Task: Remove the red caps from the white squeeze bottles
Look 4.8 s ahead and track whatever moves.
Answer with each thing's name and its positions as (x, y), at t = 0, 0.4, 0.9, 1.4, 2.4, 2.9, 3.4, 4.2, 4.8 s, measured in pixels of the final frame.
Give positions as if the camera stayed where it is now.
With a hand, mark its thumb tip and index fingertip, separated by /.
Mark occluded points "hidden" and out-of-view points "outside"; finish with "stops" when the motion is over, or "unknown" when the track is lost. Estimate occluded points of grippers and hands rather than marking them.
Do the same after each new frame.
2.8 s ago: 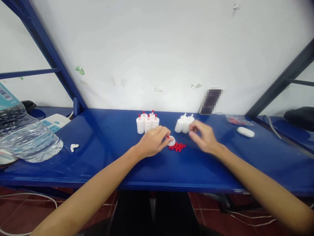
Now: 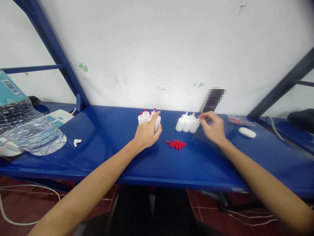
white squeeze bottle: (158, 123) (158, 123) (158, 125) (158, 127) (160, 134) (161, 138) (163, 139) (163, 137) (160, 134)
red bottle cap: (158, 114) (158, 115) (158, 117) (159, 119) (161, 124) (164, 128) (171, 139) hidden hidden
left hand: (159, 126)/(159, 113) (159, 126)/(158, 113) (158, 120)/(159, 116) (158, 120)/(160, 117) (163, 127)/(164, 125) (166, 131)/(169, 133) (172, 143)/(168, 145) (170, 135)/(164, 145) (162, 125)/(160, 140)
right hand: (201, 119)/(198, 119) (202, 119)/(199, 116) (202, 118)/(200, 117) (201, 119)/(199, 116) (204, 116)/(202, 116) (188, 130)/(185, 130) (170, 142)/(174, 144) (178, 135)/(185, 140) (177, 136)/(184, 142)

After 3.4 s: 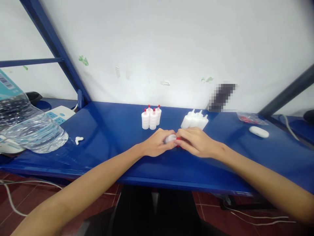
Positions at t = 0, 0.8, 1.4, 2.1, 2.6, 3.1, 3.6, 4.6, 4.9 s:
white squeeze bottle: (169, 139) (169, 137) (165, 133) (168, 136) (175, 134) (185, 130) stops
left hand: (179, 143)/(174, 145) (177, 134)/(170, 145) (167, 123)/(166, 139) (175, 131)/(168, 143) (173, 128)/(167, 140) (175, 133)/(174, 139) (176, 136)/(175, 141) (174, 133)/(173, 140) (175, 133)/(174, 140)
right hand: (177, 142)/(181, 144) (185, 134)/(192, 139) (182, 135)/(191, 142) (182, 131)/(184, 138) (184, 132)/(187, 140) (187, 128)/(192, 134) (180, 141)/(181, 139) (189, 140)/(192, 141) (192, 143)/(189, 142)

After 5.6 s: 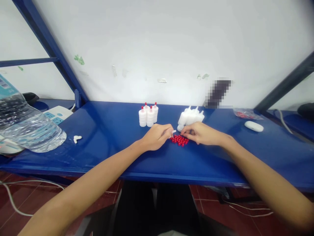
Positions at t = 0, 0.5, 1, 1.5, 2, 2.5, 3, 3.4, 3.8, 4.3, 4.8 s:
red bottle cap: hidden hidden hidden (167, 125) (175, 130) hidden hidden hidden hidden hidden (173, 128)
left hand: (172, 130)/(173, 137) (174, 130)/(171, 138) (170, 124)/(169, 134) (167, 128)/(167, 130) (176, 138)/(172, 132) (177, 137)/(172, 137) (173, 134)/(173, 133) (172, 136)/(171, 135) (172, 137)/(170, 136) (175, 140)/(177, 132) (169, 129)/(171, 133)
right hand: (184, 136)/(181, 139) (175, 136)/(176, 137) (189, 121)/(191, 126) (186, 122)/(187, 127) (177, 134)/(178, 135) (176, 133)/(180, 137) (186, 131)/(191, 135) (187, 135)/(191, 138) (187, 135)/(189, 139) (177, 137)/(178, 140) (189, 119)/(190, 122)

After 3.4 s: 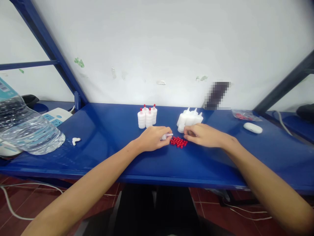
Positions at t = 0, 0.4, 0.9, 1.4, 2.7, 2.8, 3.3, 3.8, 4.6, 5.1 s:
red bottle cap: hidden hidden hidden (172, 130) (186, 131) (187, 132) hidden hidden (169, 130) (172, 132)
left hand: (171, 138)/(170, 137) (171, 139)/(169, 138) (174, 142)/(175, 133) (168, 131)/(170, 135) (171, 134)/(172, 132) (170, 134)/(171, 132) (170, 135)/(171, 134) (175, 139)/(173, 135) (167, 130)/(168, 136) (172, 135)/(174, 134)
right hand: (186, 137)/(189, 139) (186, 137)/(187, 141) (176, 139)/(177, 142) (188, 121)/(189, 124) (187, 133)/(190, 135) (189, 135)/(192, 136) (190, 140)/(189, 140) (183, 133)/(184, 136) (191, 117)/(191, 117) (186, 119)/(186, 119)

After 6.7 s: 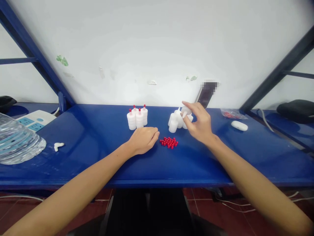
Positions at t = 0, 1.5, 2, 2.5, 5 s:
white squeeze bottle: (186, 114) (188, 121) stops
white earbud: (56, 147) (56, 147) (56, 147) hidden (290, 183)
right hand: (185, 113)/(182, 103) (186, 131)/(183, 131) (185, 132)/(183, 130) (186, 140)/(187, 140) (193, 213)/(189, 202)

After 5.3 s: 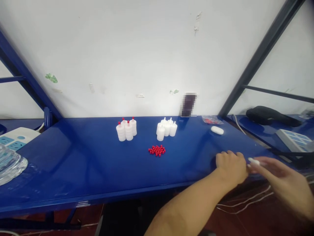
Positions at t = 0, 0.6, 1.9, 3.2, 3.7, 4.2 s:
white squeeze bottle: (129, 132) (129, 134) (148, 144) (151, 146) (145, 143) (141, 139)
red bottle cap: (129, 122) (129, 125) hidden hidden (150, 138) (146, 132)
white earbud: (254, 162) (238, 166) stops
left hand: (251, 166)/(237, 158) (127, 129)/(125, 123) (146, 146)/(150, 142) (153, 151)/(155, 142) (148, 142)/(147, 144) (143, 140)/(144, 137)
right hand: (250, 168)/(251, 167) (230, 147)/(235, 145) (154, 142)/(160, 147) (157, 145)/(159, 146) (170, 130)/(173, 133) (170, 140)/(174, 141)

